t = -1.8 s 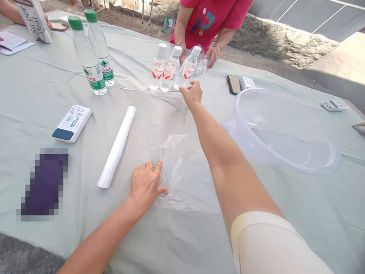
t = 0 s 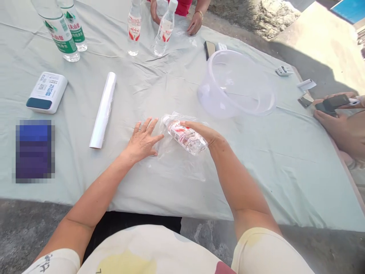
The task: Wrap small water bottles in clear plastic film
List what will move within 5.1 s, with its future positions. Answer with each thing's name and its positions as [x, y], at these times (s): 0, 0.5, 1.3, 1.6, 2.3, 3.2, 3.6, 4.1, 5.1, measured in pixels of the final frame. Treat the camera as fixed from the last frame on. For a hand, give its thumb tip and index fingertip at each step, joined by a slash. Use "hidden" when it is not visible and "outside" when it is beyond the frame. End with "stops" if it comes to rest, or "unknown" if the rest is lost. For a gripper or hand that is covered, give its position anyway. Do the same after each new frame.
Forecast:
small red-label water bottle: [184, 148] [166, 141] [163, 138] [162, 142] [161, 144] [163, 144] [168, 145] [181, 145] [195, 152]
clear plastic film sheet: [180, 151] [180, 151] [181, 144] [181, 144] [177, 152] [184, 151] [189, 151] [193, 151] [196, 156]
left hand: [153, 153]/[162, 135] [152, 161]/[151, 130] [160, 112]/[160, 110] [159, 110]/[160, 107] [146, 125]/[141, 122] [152, 166]/[155, 168] [164, 167]/[171, 169] [185, 167]/[194, 170] [203, 194]/[206, 197]

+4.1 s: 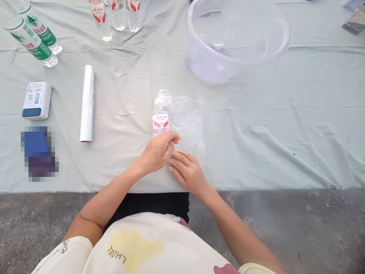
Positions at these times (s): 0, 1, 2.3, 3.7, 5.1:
small red-label water bottle: [162, 122] [183, 127] [208, 138] [150, 40] [162, 10]
clear plastic film sheet: [180, 126] [187, 131] [207, 139] [150, 46] [162, 10]
left hand: [169, 144]/[179, 145] [199, 168]/[204, 171] [186, 173]/[195, 160] [128, 109]/[140, 107] [138, 113]/[147, 111]
right hand: [172, 164]/[167, 164] [183, 107]/[183, 107] [216, 113]/[220, 115] outside/[154, 13] [215, 17]/[212, 25]

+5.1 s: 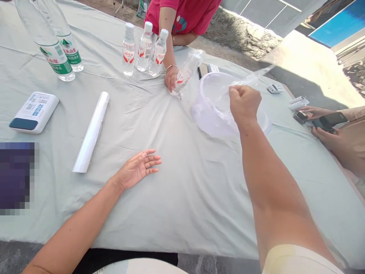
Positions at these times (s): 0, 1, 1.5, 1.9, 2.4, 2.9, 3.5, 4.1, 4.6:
clear plastic film sheet: [245, 82] [154, 165] [153, 165] [148, 168] [166, 172] [165, 168] [165, 169] [164, 170] [162, 172]
left hand: [146, 153]/[155, 152] [151, 163]/[144, 161] [146, 162]/[144, 152] [116, 147]/[115, 138] [145, 163]/[147, 159] [143, 185]/[152, 164] [142, 207]/[155, 166] [143, 209]/[152, 163] [144, 213]/[149, 164]
right hand: [226, 94]/[223, 99] [165, 170]/[165, 174] [167, 167]/[170, 172] [178, 167]/[181, 170] [198, 168]/[197, 165] [172, 163]/[169, 165] [174, 124]/[176, 126] [151, 150]/[140, 144] [157, 150]/[158, 140]

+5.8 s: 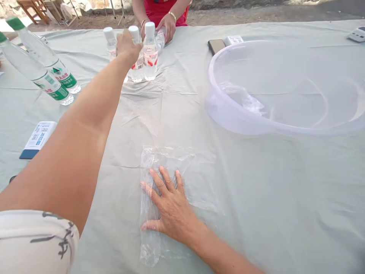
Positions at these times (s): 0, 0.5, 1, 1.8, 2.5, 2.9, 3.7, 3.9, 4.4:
small red-label water bottle: [136, 56] [132, 107] [124, 232] [129, 206] [125, 209] [122, 210] [125, 214] [126, 213] [148, 209]
clear plastic film sheet: [180, 194] [180, 194] [180, 194] [180, 194] [172, 182] [169, 184] [153, 228] [158, 220] [174, 207]
right hand: [141, 227]/[142, 182] [138, 227]/[132, 183] [132, 220]/[135, 179] outside/[120, 241] [115, 226]/[130, 189] [119, 233]/[121, 198] [105, 189]/[108, 176] [102, 194]/[117, 182] [155, 202]/[158, 179]

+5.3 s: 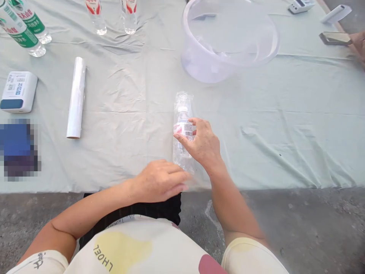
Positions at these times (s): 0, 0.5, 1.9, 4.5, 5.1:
small red-label water bottle: [183, 129] [191, 116] hidden hidden [148, 16]
clear plastic film sheet: [191, 137] [193, 115] hidden hidden [148, 16]
left hand: [186, 188]/[188, 184] [158, 130]/[157, 118] [120, 106]/[127, 102] [129, 109]/[135, 108] [130, 107]/[136, 107]
right hand: [173, 135]/[186, 122] [186, 128]/[206, 107] unknown

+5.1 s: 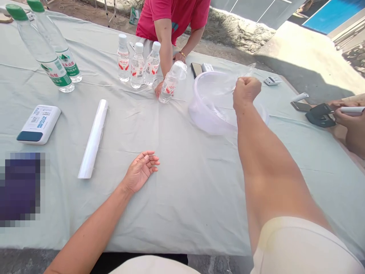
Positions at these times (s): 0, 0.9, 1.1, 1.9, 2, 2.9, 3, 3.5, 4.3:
clear plastic film sheet: [237, 78] [160, 161] [163, 166] [173, 171] [172, 172] [175, 176] [175, 175] [180, 175] [174, 178]
left hand: [150, 155]/[153, 153] [143, 153]/[137, 157] [148, 156]/[143, 159] [143, 163]/[141, 154] [147, 170]/[147, 153] [153, 145]/[150, 142] [146, 138]/[144, 135] [162, 186]/[158, 177] [150, 186]/[157, 169]
right hand: [229, 70]/[225, 72] [177, 167]/[176, 162] [182, 163]/[172, 163] [233, 163]/[233, 159] [190, 167]/[188, 159] [155, 193]/[151, 168] [155, 193]/[152, 167] [154, 193]/[155, 163] [153, 193]/[157, 160]

